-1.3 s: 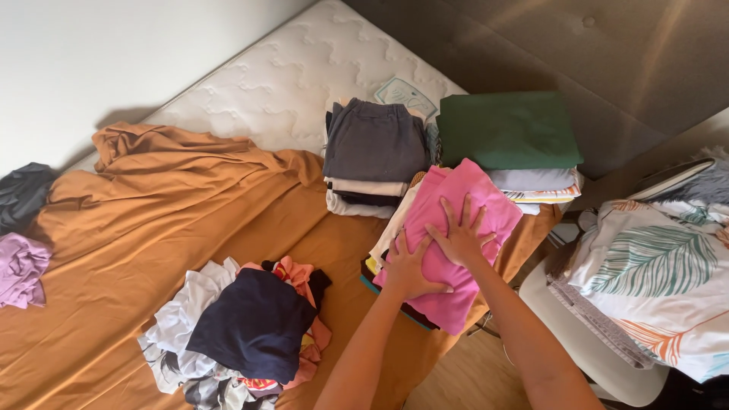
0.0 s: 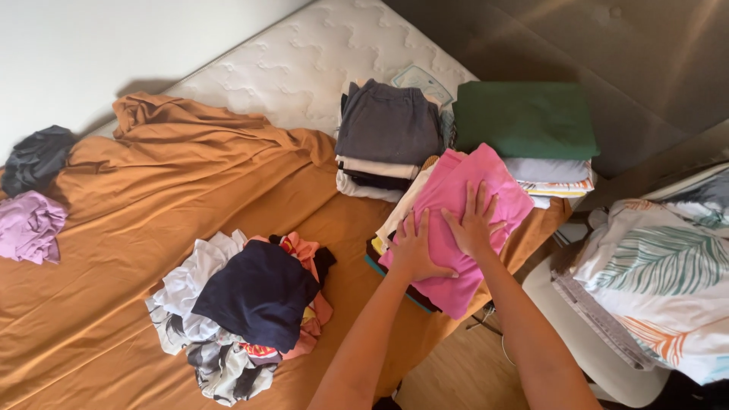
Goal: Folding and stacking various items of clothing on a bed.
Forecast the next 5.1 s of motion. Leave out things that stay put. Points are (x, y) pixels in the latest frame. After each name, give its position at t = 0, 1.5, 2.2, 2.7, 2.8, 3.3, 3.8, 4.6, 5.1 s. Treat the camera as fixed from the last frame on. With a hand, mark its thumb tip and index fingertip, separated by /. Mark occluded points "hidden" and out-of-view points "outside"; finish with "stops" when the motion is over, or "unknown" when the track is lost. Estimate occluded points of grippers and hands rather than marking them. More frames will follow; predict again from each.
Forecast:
navy blue shorts: (259, 294) (262, 279) outside (292, 406) (283, 398) (276, 384) outside outside outside
left hand: (455, 276)/(425, 209) (293, 311)/(264, 271) (289, 260)/(292, 259) (320, 266)/(332, 256) (310, 263)/(330, 247) (277, 291)/(302, 279) (266, 302)/(295, 295) (331, 338)/(337, 319) (228, 324)/(200, 305)
right hand: (444, 207)/(467, 181) (314, 273)/(314, 265) (361, 306)/(361, 273) (377, 289)/(403, 254) (378, 300)/(386, 276) (372, 272)/(380, 270) (366, 287)/(368, 279) (338, 326)/(334, 325) (363, 357)/(417, 351)

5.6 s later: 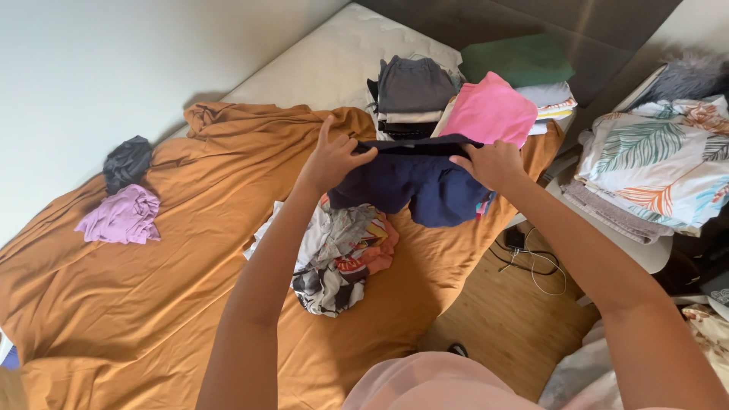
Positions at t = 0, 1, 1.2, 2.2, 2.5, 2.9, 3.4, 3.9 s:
navy blue shorts: (410, 180) (411, 203) (409, 199) (398, 184) (394, 205) (395, 185) (397, 200) (413, 204)
left hand: (355, 150)/(371, 145) (347, 187)/(337, 180) (348, 174)/(329, 175) (381, 162)/(348, 124) (389, 171)/(377, 158) (391, 170)/(379, 167) (400, 191)/(390, 173) (368, 233)/(355, 201)
right hand: (456, 158)/(467, 149) (462, 168)/(472, 165) (462, 164)/(474, 155) (410, 160)/(411, 137) (430, 169)/(414, 124) (429, 170)/(430, 144) (416, 167)/(408, 150) (424, 172)/(412, 141)

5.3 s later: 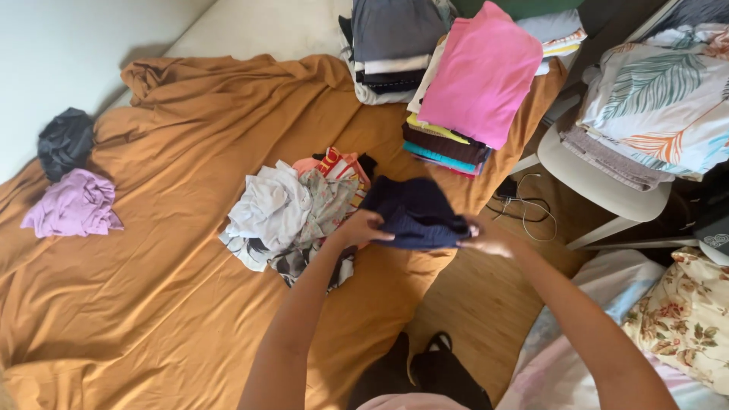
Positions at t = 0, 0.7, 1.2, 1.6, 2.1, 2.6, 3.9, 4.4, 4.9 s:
navy blue shorts: (412, 213) (413, 225) (416, 229) (429, 224) (425, 159) (404, 61) (394, 5) stops
left hand: (390, 238)/(382, 229) (379, 218)/(373, 213) (378, 232)/(373, 234) (390, 232)/(376, 235) (419, 147)/(422, 164) (369, 84)/(356, 91) (361, 39)/(361, 46) (400, 75)/(384, 29) (399, 85)/(387, 35)
right hand: (455, 246)/(449, 225) (440, 218)/(442, 213) (444, 231)/(458, 239) (442, 207)/(451, 202) (414, 127)/(415, 122) (434, 47)/(430, 42) (408, 12)/outside (394, 79)/(393, 40) (399, 93)/(394, 50)

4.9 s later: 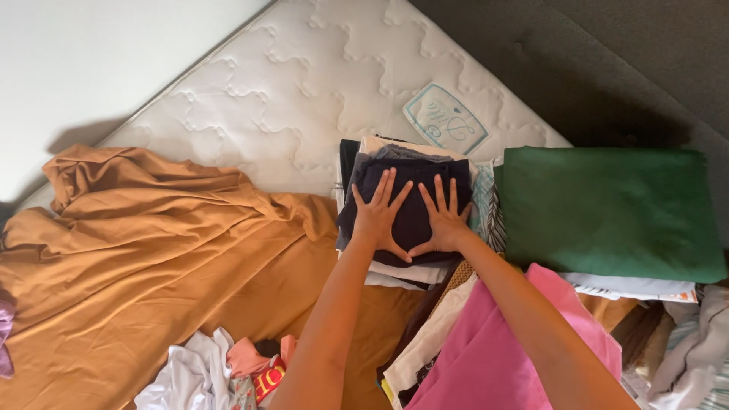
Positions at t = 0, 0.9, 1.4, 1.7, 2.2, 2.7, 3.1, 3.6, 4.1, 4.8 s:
maroon, red and white printed jersey: (270, 382) (270, 382) (270, 382) (270, 382) (272, 407) outside outside outside outside outside
left hand: (408, 260)/(411, 182) (322, 257)/(306, 225) (271, 383)/(247, 338) outside/(263, 368) outside/(238, 382) outside outside outside outside/(180, 397) outside
right hand: (410, 254)/(422, 185) (358, 242)/(365, 206) (294, 374)/(284, 334) (319, 376)/(301, 353) (272, 377)/(276, 358) outside outside outside outside outside

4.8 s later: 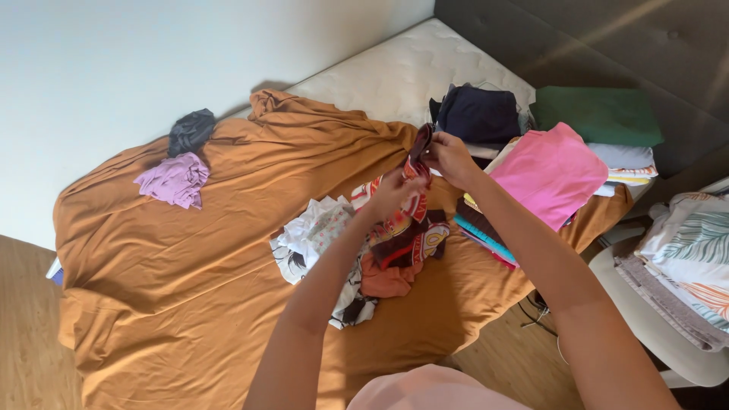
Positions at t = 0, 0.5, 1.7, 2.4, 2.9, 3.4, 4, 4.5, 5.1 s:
maroon, red and white printed jersey: (404, 211) (402, 215) (389, 215) (397, 213) (402, 212) (389, 230) (405, 175) (412, 164) (394, 203)
left hand: (428, 184)/(423, 183) (414, 171)/(404, 161) (320, 181)/(312, 182) (343, 204)/(341, 195) (317, 212)/(320, 209) (315, 240)/(308, 235) (329, 170)/(327, 148) (341, 201)/(336, 174) (319, 260)/(324, 260)
right hand: (425, 145)/(422, 140) (413, 164)/(411, 159) (459, 171)/(454, 158) (487, 158)/(476, 153) (506, 170)/(505, 163) (482, 238)/(498, 219) (504, 148)/(489, 139) (489, 154)/(480, 171) (480, 193)/(469, 207)

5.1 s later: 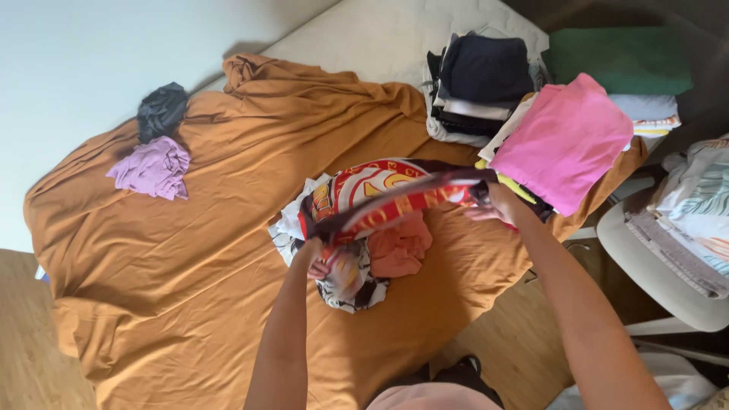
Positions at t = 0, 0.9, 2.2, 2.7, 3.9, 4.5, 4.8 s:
maroon, red and white printed jersey: (393, 196) (399, 200) (396, 195) (399, 191) (406, 221) (418, 221) (412, 221)
left hand: (317, 259)/(322, 257) (303, 271)/(304, 260) (294, 195)/(292, 189) (342, 222)/(312, 227) (294, 229)/(288, 227) (422, 181)/(428, 168) (440, 189)/(437, 184)
right hand: (485, 176)/(473, 190) (506, 221)/(499, 198) (513, 192)/(515, 195) (478, 214)/(501, 217) (512, 246)/(532, 253) (487, 179)/(485, 176) (496, 180)/(494, 176)

